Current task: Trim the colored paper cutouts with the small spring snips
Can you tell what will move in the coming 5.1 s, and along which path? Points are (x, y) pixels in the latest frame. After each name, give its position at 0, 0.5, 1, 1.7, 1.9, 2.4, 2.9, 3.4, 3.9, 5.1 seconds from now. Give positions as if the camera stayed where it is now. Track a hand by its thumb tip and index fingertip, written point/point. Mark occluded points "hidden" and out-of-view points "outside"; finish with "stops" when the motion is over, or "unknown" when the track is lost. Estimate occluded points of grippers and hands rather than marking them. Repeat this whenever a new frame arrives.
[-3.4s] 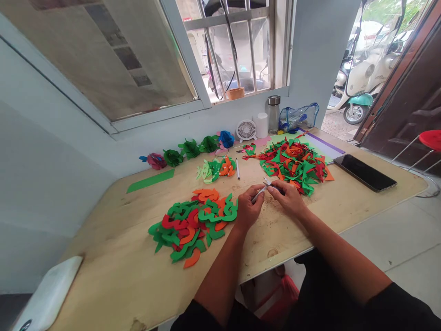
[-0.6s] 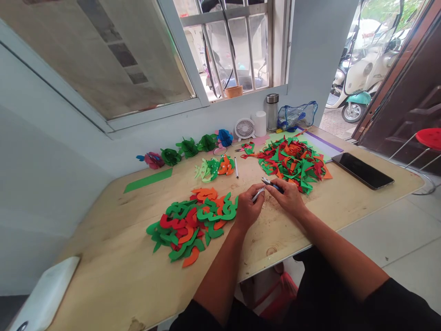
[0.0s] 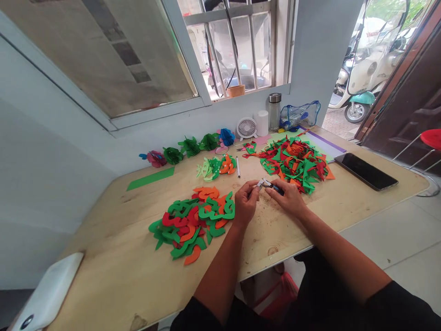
small blue-handled spring snips: (274, 188) (271, 189) (271, 188) (279, 184) (288, 179) (302, 172) (285, 180) (270, 188) (269, 191) (267, 193)
thin white pen-like stick: (257, 186) (256, 186) (257, 187) (259, 187) (255, 182) (260, 169) hidden hidden hidden hidden
left hand: (260, 187)/(262, 184) (260, 188)/(261, 184) (261, 189)/(262, 185) (263, 190)/(264, 187) (257, 186)/(259, 180) (272, 180)/(271, 161) (258, 184)/(260, 178) (256, 187)/(260, 182) (257, 187)/(259, 187) (256, 189)/(256, 183)
right hand: (266, 190)/(269, 193) (266, 191)/(268, 193) (267, 191)/(268, 193) (271, 185)/(274, 187) (273, 183)/(276, 183) (278, 179)/(280, 178) (269, 187)/(274, 186) (264, 193)/(270, 192) stops

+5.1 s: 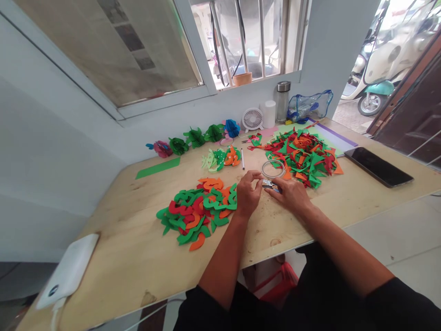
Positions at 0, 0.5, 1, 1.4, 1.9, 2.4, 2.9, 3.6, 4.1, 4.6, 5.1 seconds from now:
small blue-handled spring snips: (273, 186) (274, 184) (281, 178) (281, 179) (281, 181) (284, 190) stops
thin white pen-like stick: hidden (247, 179) (249, 177) (250, 177) (250, 177) (249, 176) (233, 174) (223, 175) (227, 177) (228, 177) (232, 176)
curved green paper cutout: hidden hidden hidden hidden hidden hidden hidden (221, 205) (227, 204) (237, 190) (237, 190)
left hand: (260, 181)/(261, 175) (253, 177)/(248, 171) (253, 178)/(248, 171) (256, 181)/(253, 174) (256, 181)/(253, 174) (257, 180)/(253, 173) (236, 176)/(231, 167) (227, 177)/(221, 171) (232, 179)/(227, 172) (233, 178)/(227, 173) (237, 178)/(232, 172)
right hand: (267, 189)/(272, 185) (270, 186)/(275, 183) (280, 181)/(286, 178) (281, 182)/(285, 173) (276, 182)/(275, 182) (262, 180)/(263, 182) (261, 185)/(260, 185) (246, 191)/(242, 190) (247, 191)/(244, 188) (248, 190)/(247, 191) (246, 184)/(246, 182)

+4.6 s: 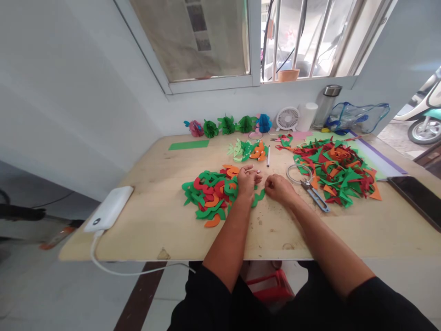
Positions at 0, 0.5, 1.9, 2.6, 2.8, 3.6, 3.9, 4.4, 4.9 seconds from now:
thin white pen-like stick: (253, 171) (257, 171) (267, 168) (266, 168) (265, 168) hidden hidden hidden hidden
curved green paper cutout: (258, 198) (258, 198) (258, 198) (258, 198) (258, 198) (258, 198) (258, 198) (270, 180) (270, 177)
left hand: (257, 173)/(252, 166) (261, 174)/(258, 167) (277, 180)/(271, 160) (275, 179)/(270, 160) (274, 178)/(269, 159) (271, 178)/(267, 159) (271, 177)/(266, 158) (276, 176)/(267, 160) (274, 174)/(266, 160)
right hand: (269, 189)/(267, 189) (270, 182)/(269, 181) (279, 170)/(278, 171) (279, 170)/(275, 169) (278, 171)/(273, 170) (277, 169)/(279, 173) (273, 173)/(276, 167) (275, 170)/(279, 164) (274, 171)/(279, 165)

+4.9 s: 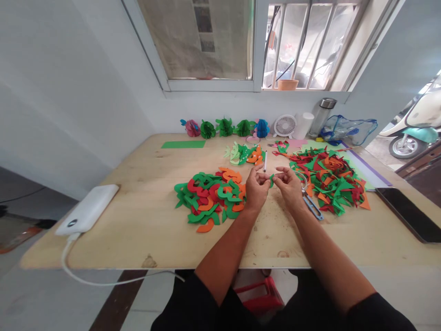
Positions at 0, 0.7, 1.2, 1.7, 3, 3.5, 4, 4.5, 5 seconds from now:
curved green paper cutout: (271, 183) (267, 181) (267, 183) (268, 183) (268, 183) (274, 186) (281, 186) stops
left hand: (272, 180)/(264, 165) (266, 179)/(258, 165) (267, 178)/(259, 166) (268, 178)/(260, 166) (267, 176)/(257, 165) (272, 178)/(263, 165) (278, 185)/(271, 168) (279, 190)/(279, 175) (278, 187)/(274, 171)
right hand: (272, 177)/(277, 171) (270, 178)/(270, 178) (271, 178)/(270, 178) (271, 177)/(270, 178) (278, 174)/(275, 174) (273, 176)/(274, 180) (284, 171)/(280, 174) (281, 173)/(280, 173) (280, 173)/(280, 176)

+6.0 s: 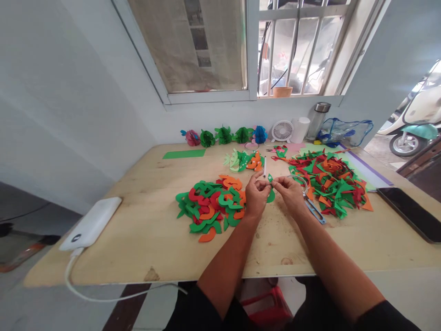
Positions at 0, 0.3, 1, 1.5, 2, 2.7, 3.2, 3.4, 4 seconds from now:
curved green paper cutout: (271, 190) (274, 188) (271, 185) (269, 183) stops
left hand: (274, 186)/(264, 172) (275, 187)/(271, 183) (271, 183)/(270, 184) (270, 180)/(268, 181) (273, 181)/(270, 185) (274, 182)/(271, 185) (276, 181)/(273, 185) (274, 182)/(272, 184) (272, 182)/(270, 181)

